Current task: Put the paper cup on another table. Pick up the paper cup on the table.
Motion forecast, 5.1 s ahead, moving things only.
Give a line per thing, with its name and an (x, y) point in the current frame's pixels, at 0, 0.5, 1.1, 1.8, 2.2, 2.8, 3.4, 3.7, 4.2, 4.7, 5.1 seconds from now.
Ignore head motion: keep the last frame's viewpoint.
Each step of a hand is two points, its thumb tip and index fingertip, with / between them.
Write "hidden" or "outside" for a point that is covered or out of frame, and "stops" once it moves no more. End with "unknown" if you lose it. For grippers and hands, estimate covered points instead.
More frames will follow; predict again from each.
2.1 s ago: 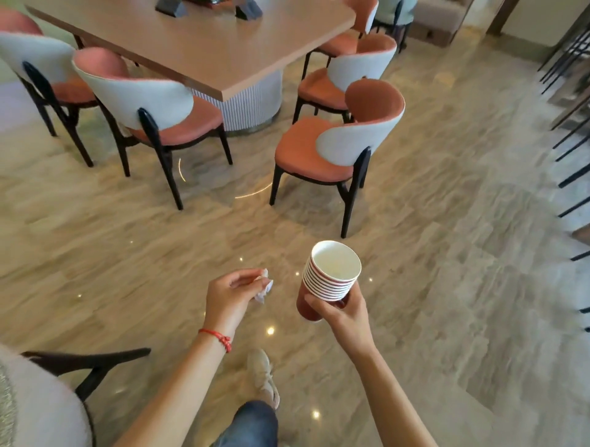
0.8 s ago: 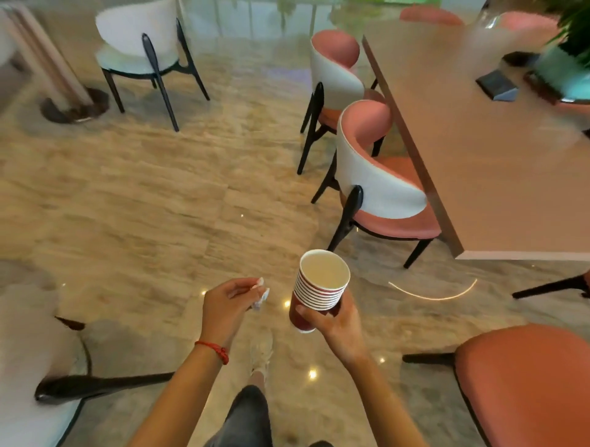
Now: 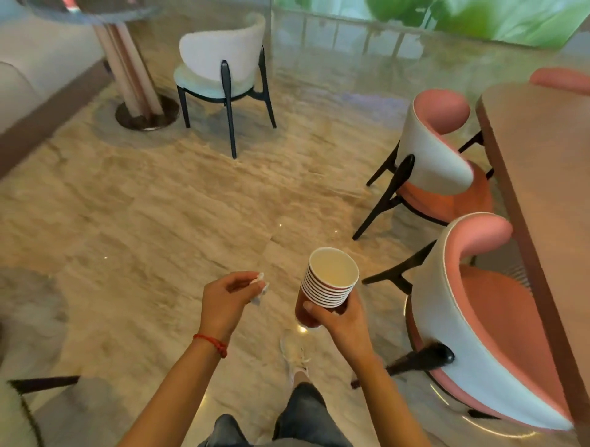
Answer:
stack of red paper cups: (327, 286) (266, 168) (121, 164) (13, 124) outside outside outside outside outside outside outside
crumpled white tissue: (259, 289) (217, 195) (79, 205) outside outside outside outside outside outside outside outside
left hand: (263, 281)/(261, 272) (219, 195)/(213, 188) (77, 198)/(70, 198) outside outside outside outside outside outside outside outside
right hand: (304, 305)/(330, 273) (256, 190)/(261, 161) (117, 179)/(119, 168) (6, 134)/(13, 127) outside outside outside outside outside outside outside

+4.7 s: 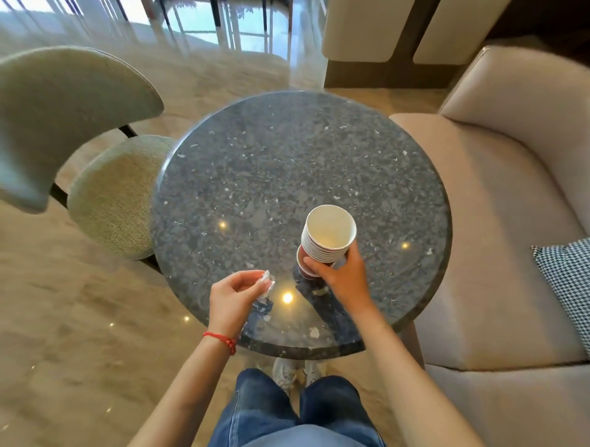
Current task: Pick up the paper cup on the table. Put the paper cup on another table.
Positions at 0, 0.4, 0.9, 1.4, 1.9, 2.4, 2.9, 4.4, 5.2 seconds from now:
stack of red paper cups: (327, 238) (321, 255) (312, 255) (261, 300) outside outside hidden hidden hidden
crumpled white tissue: (265, 285) (257, 288) (245, 295) (211, 391) outside outside hidden hidden hidden
left hand: (269, 280)/(266, 272) (262, 283)/(258, 274) (250, 290)/(244, 281) (210, 380)/(197, 382) outside outside unknown
right hand: (303, 262)/(328, 233) (296, 278)/(325, 244) (294, 283)/(314, 246) (268, 345)/(252, 296) outside outside unknown

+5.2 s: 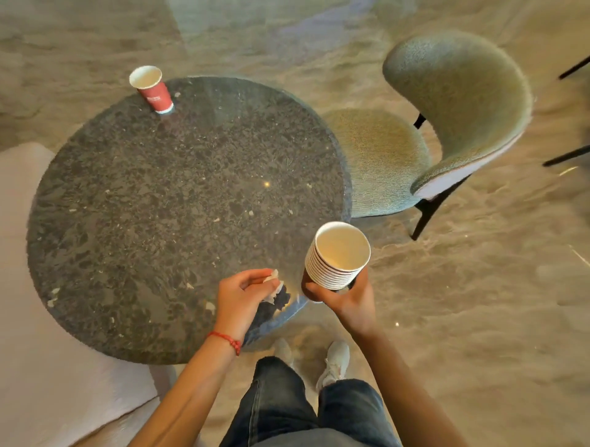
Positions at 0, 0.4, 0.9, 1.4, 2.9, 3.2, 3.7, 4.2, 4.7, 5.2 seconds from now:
stack of red paper cups: (336, 258) (513, 322) outside outside outside outside outside outside outside outside
crumpled white tissue: (273, 286) (440, 286) (583, 298) outside outside (569, 14) outside outside outside outside
left hand: (278, 280)/(275, 271) (446, 284)/(445, 276) outside outside outside (571, 10)/(566, 9) outside outside outside outside
right hand: (305, 286)/(336, 249) (471, 331)/(507, 314) outside outside outside outside outside outside outside outside

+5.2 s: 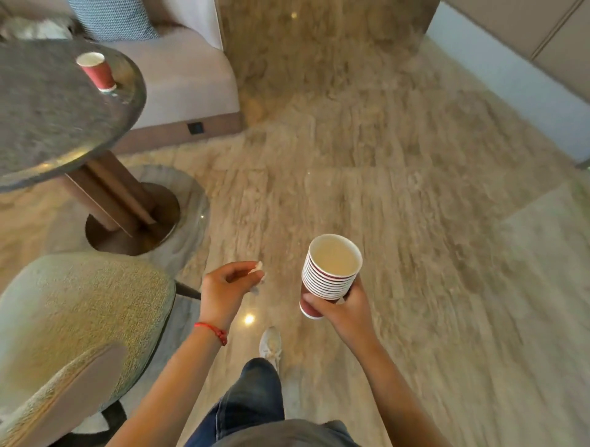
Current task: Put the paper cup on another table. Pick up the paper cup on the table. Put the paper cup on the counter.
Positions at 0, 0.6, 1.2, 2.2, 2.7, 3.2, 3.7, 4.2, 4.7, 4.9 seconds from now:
stack of red paper cups: (329, 273) (294, 119) (243, 34) outside outside (57, 22) (84, 58) (65, 45) (125, 74) (175, 101)
crumpled white tissue: (257, 275) (235, 127) (200, 46) (132, 11) (99, 31) (69, 47) (83, 60) (93, 57) (176, 80) (236, 101)
left hand: (261, 272)/(259, 264) (238, 123)/(235, 119) (200, 43)/(198, 41) (128, 9)/(125, 7) (94, 28)/(88, 29) (65, 47)/(58, 43) (82, 60)/(73, 57) (88, 57)/(81, 56) (169, 80)/(171, 83) (230, 101)/(234, 106)
right hand: (304, 299)/(329, 266) (277, 131)/(293, 121) (232, 42)/(244, 38) outside (100, 12)/outside (75, 34)/(54, 24) (97, 63)/(82, 66) (91, 49)/(62, 50) (154, 75)/(124, 73) (201, 99)/(177, 100)

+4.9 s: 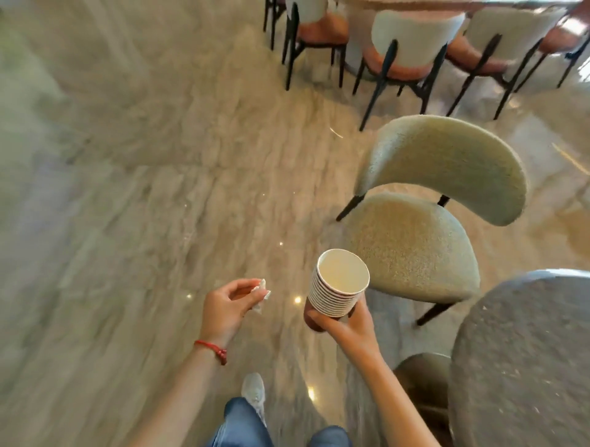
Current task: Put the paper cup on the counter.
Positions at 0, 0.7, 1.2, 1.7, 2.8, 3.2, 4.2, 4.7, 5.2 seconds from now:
stack of red paper cups: (336, 288) (233, 149) (212, 74) (205, 45) outside outside outside outside outside
crumpled white tissue: (260, 293) (181, 159) (177, 84) (177, 49) outside outside outside outside outside
left hand: (267, 289)/(262, 280) (185, 156)/(181, 151) (179, 81)/(177, 78) (180, 49)/(176, 44) outside outside outside outside outside
right hand: (311, 318)/(333, 287) (218, 168)/(231, 148) (200, 84)/(211, 77) (194, 50)/(205, 49) outside outside outside outside outside

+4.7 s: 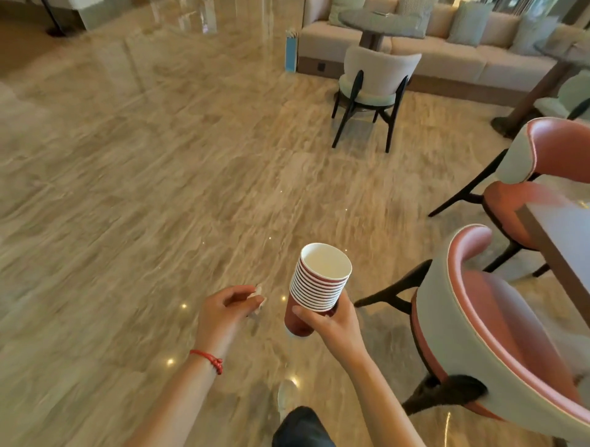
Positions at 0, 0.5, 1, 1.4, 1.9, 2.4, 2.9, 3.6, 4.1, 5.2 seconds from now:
stack of red paper cups: (318, 287) (299, 159) (274, 91) (265, 59) (254, 30) (257, 11) outside outside outside outside
crumpled white tissue: (255, 300) (260, 173) (237, 96) (238, 61) (231, 34) (239, 15) outside outside outside outside
left hand: (260, 298)/(257, 288) (264, 172)/(260, 164) (239, 95)/(237, 91) (239, 62)/(238, 57) (232, 33)/(231, 30) (240, 16)/(239, 12) outside outside outside outside
right hand: (293, 312)/(312, 281) (284, 168)/(296, 160) (262, 98)/(272, 93) (255, 64)/(262, 61) (245, 29)/(253, 34) (249, 11)/(256, 15) outside outside outside outside

